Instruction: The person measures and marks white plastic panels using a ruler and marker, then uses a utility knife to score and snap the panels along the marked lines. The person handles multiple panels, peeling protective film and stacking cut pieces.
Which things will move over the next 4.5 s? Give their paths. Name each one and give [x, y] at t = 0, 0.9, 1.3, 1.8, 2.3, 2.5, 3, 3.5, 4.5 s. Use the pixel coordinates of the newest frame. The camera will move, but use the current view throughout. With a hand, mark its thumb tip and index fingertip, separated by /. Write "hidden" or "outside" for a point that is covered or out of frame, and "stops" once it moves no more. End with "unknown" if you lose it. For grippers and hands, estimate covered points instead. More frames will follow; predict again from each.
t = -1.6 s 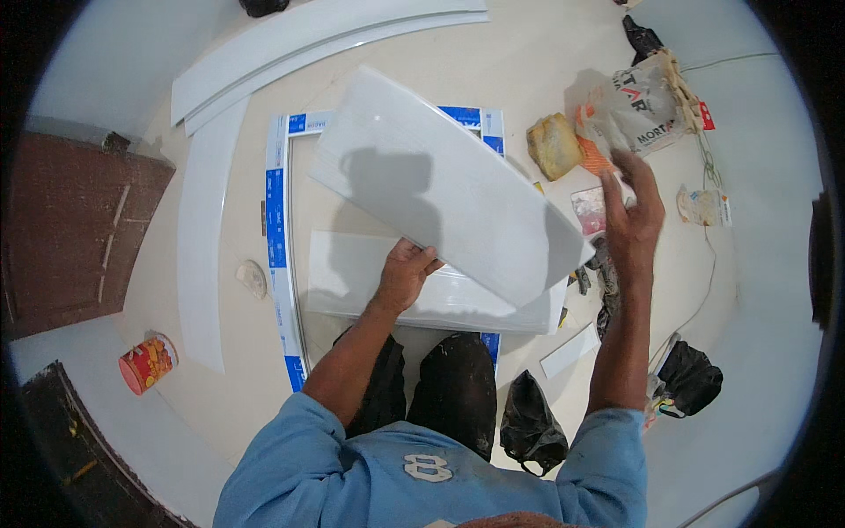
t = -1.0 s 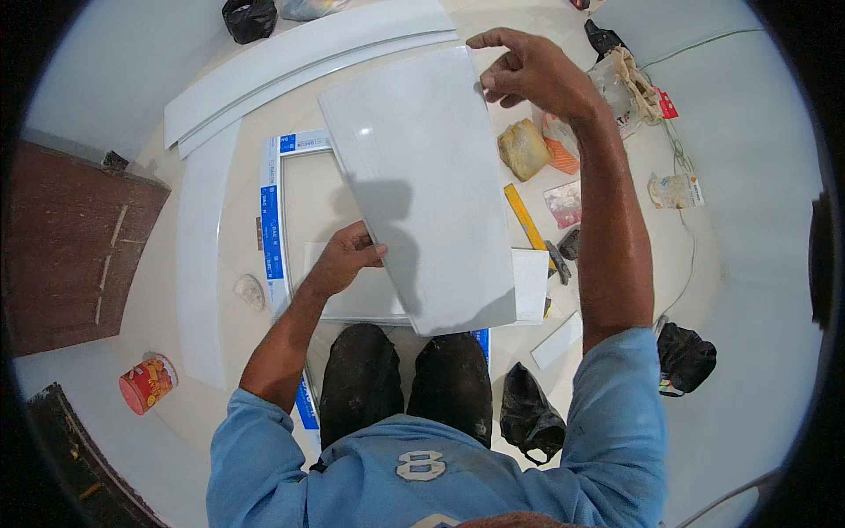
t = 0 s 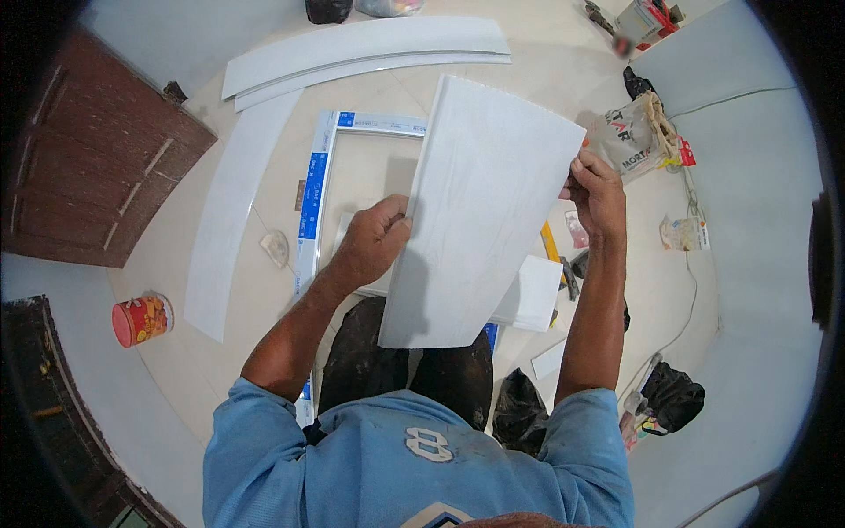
short white plastic panel: [473, 211] [461, 250] [471, 255] [462, 238] [449, 189] [427, 181] [420, 182] stops
left hand: [405, 221]/[409, 222] [447, 222]/[434, 202] [457, 230]/[443, 209] [432, 201]/[418, 188] [373, 186]/[377, 189] [360, 194]/[366, 196] [363, 205]/[370, 205] [361, 206]/[371, 206] [351, 208]/[363, 207]
right hand: [573, 159]/[562, 156] [441, 172]/[449, 124] [435, 157]/[434, 135] [500, 169]/[510, 147] [537, 219]/[538, 217] [516, 192]/[513, 194] [509, 179]/[505, 179] [505, 176]/[501, 177] [495, 187]/[506, 181]

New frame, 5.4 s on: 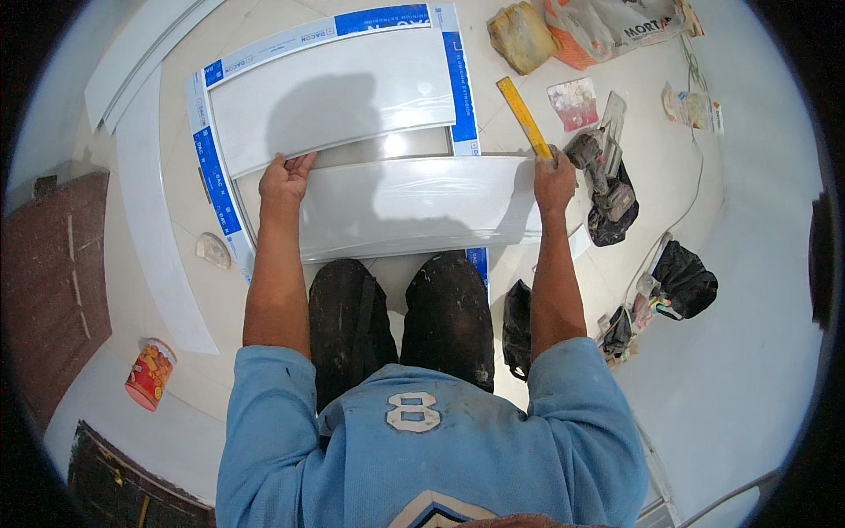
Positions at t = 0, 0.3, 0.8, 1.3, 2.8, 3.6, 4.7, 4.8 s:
long film-covered white plastic panel: [416, 205] [423, 200] [392, 192] [392, 185] [385, 184] [390, 176] [427, 178] [427, 178]
left hand: [277, 156]/[287, 149] [280, 159]/[294, 150] [295, 248]/[297, 251] [291, 250]/[299, 250] [279, 249]/[289, 243] [290, 245]/[284, 247] unknown
right hand: [537, 157]/[556, 146] [537, 165]/[558, 163] [536, 148]/[540, 155] [535, 122]/[547, 141] [520, 117]/[523, 130] [507, 122]/[520, 128] [533, 164]/[537, 170] [536, 181]/[538, 188]

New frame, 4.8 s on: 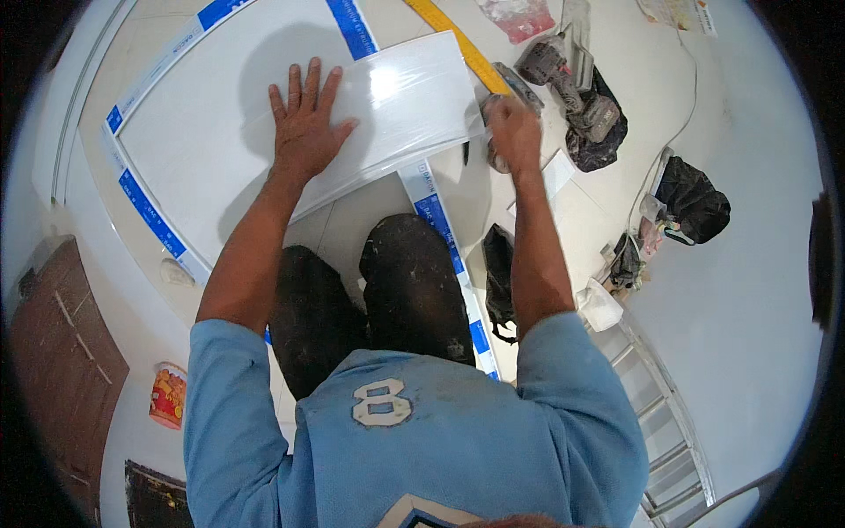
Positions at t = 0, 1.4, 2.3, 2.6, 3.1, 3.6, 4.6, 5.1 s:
yellow try square ruler: [462, 42] [462, 42] [464, 46] [459, 39] [530, 42] [488, 46] [522, 87] [348, 188]
black and white marker pen: [465, 152] [519, 81] [485, 93] [506, 99] [543, 111] [502, 112] [513, 180] [399, 286]
right hand: [487, 104]/[494, 111] [499, 56]/[489, 56] [484, 77]/[491, 68] [493, 77]/[498, 59] [509, 96]/[524, 87] [476, 98]/[483, 92] [492, 145]/[503, 147] [383, 264]/[378, 248]

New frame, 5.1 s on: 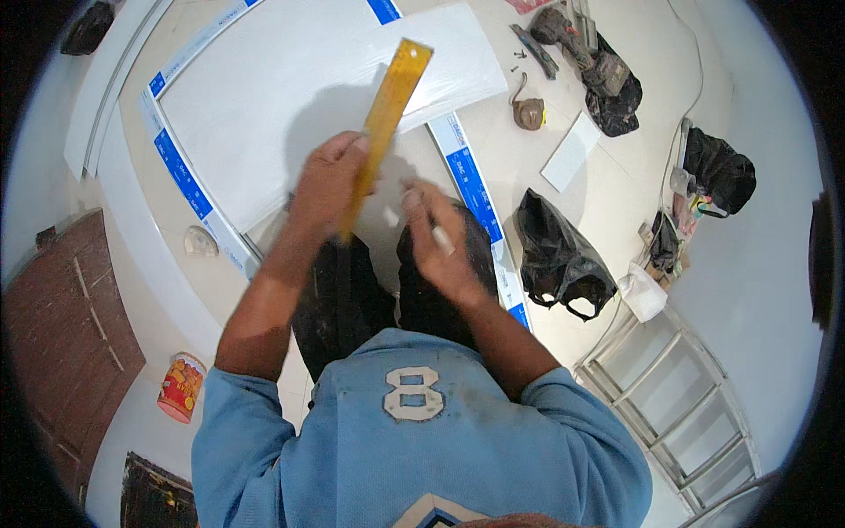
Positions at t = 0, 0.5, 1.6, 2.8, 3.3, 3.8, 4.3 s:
yellow try square ruler: [379, 132] [376, 167] [373, 160] stops
black and white marker pen: [433, 227] [501, 76] [497, 71] [504, 69] [508, 69] [477, 136] [463, 141]
left hand: [367, 147]/[377, 159] [370, 167]/[361, 165] [371, 154]/[367, 154] stops
right hand: [415, 205]/[409, 192] [491, 78]/[498, 73] [491, 79]/[499, 77] [497, 75]/[501, 72] [501, 70]/[506, 73] [462, 126]/[453, 117] [444, 132]/[445, 125]

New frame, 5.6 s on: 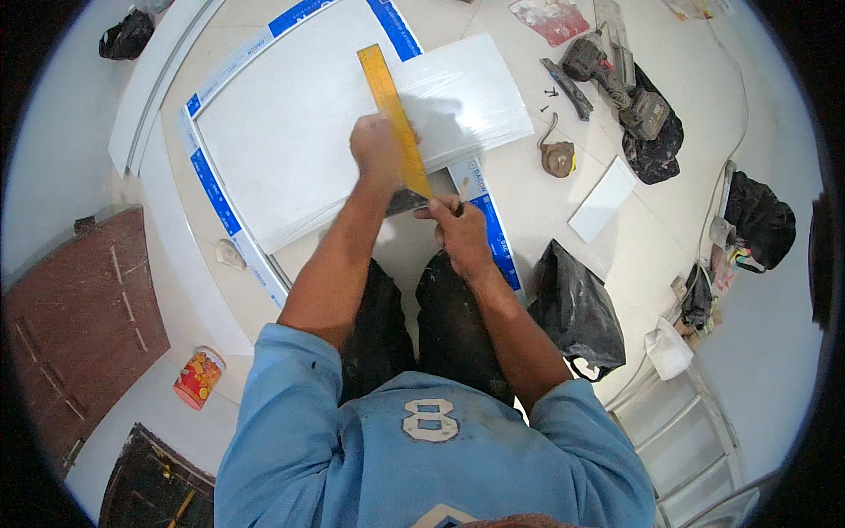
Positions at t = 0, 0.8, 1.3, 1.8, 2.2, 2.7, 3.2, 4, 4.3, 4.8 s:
yellow try square ruler: [397, 121] [413, 116] [409, 115] [413, 114] stops
black and white marker pen: [458, 207] [479, 175] [478, 174] [479, 172] [479, 173] [477, 173] [479, 172] [531, 197] stops
dark gray utility knife: [566, 88] [566, 88] [566, 88] [566, 88] [566, 88] [566, 88] [566, 88] [562, 82] [547, 75] [419, 76]
left hand: [385, 116]/[392, 122] [410, 113]/[388, 76] [410, 115]/[390, 77] [412, 115]/[391, 75] [412, 113]/[390, 78] [413, 113]/[390, 73] [425, 151]/[389, 73] [422, 153]/[386, 74] [430, 156]/[390, 73] [432, 154]/[392, 76]
right hand: [433, 202]/[426, 207] [451, 179]/[459, 185] [450, 180]/[456, 184] [453, 180]/[458, 185] [452, 180]/[458, 185] [449, 180]/[457, 184] [448, 179]/[455, 183] [562, 107]/[572, 103] [546, 100]/[556, 87] [422, 96]/[430, 74]

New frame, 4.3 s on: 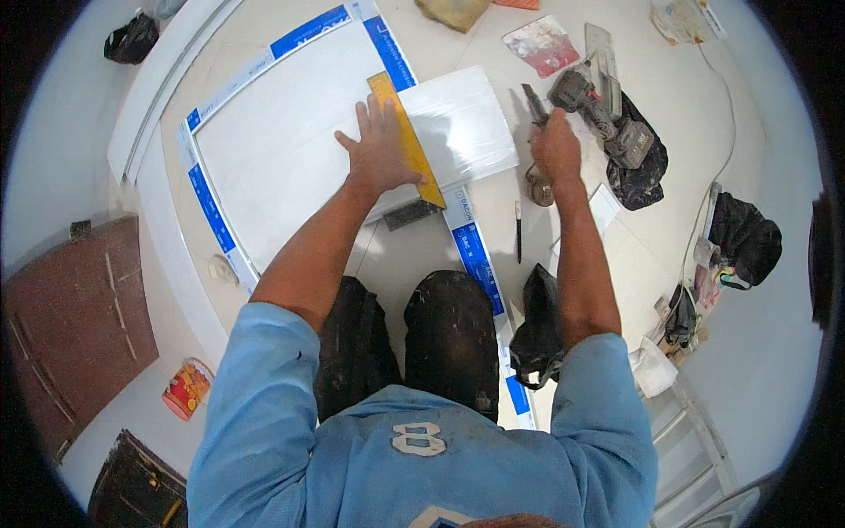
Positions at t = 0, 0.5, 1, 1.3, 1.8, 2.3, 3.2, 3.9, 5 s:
dark gray utility knife: [536, 107] [413, 107] [406, 104] [405, 105] [410, 119] [423, 149] [445, 201] [447, 210] [443, 199]
right hand: [534, 130]/[544, 117] [415, 125]/[424, 103] [406, 128]/[417, 101] [407, 130]/[418, 105] [415, 146]/[424, 117] [435, 183]/[438, 149] [455, 228]/[456, 193] [454, 233]/[459, 202] [452, 221]/[452, 185]

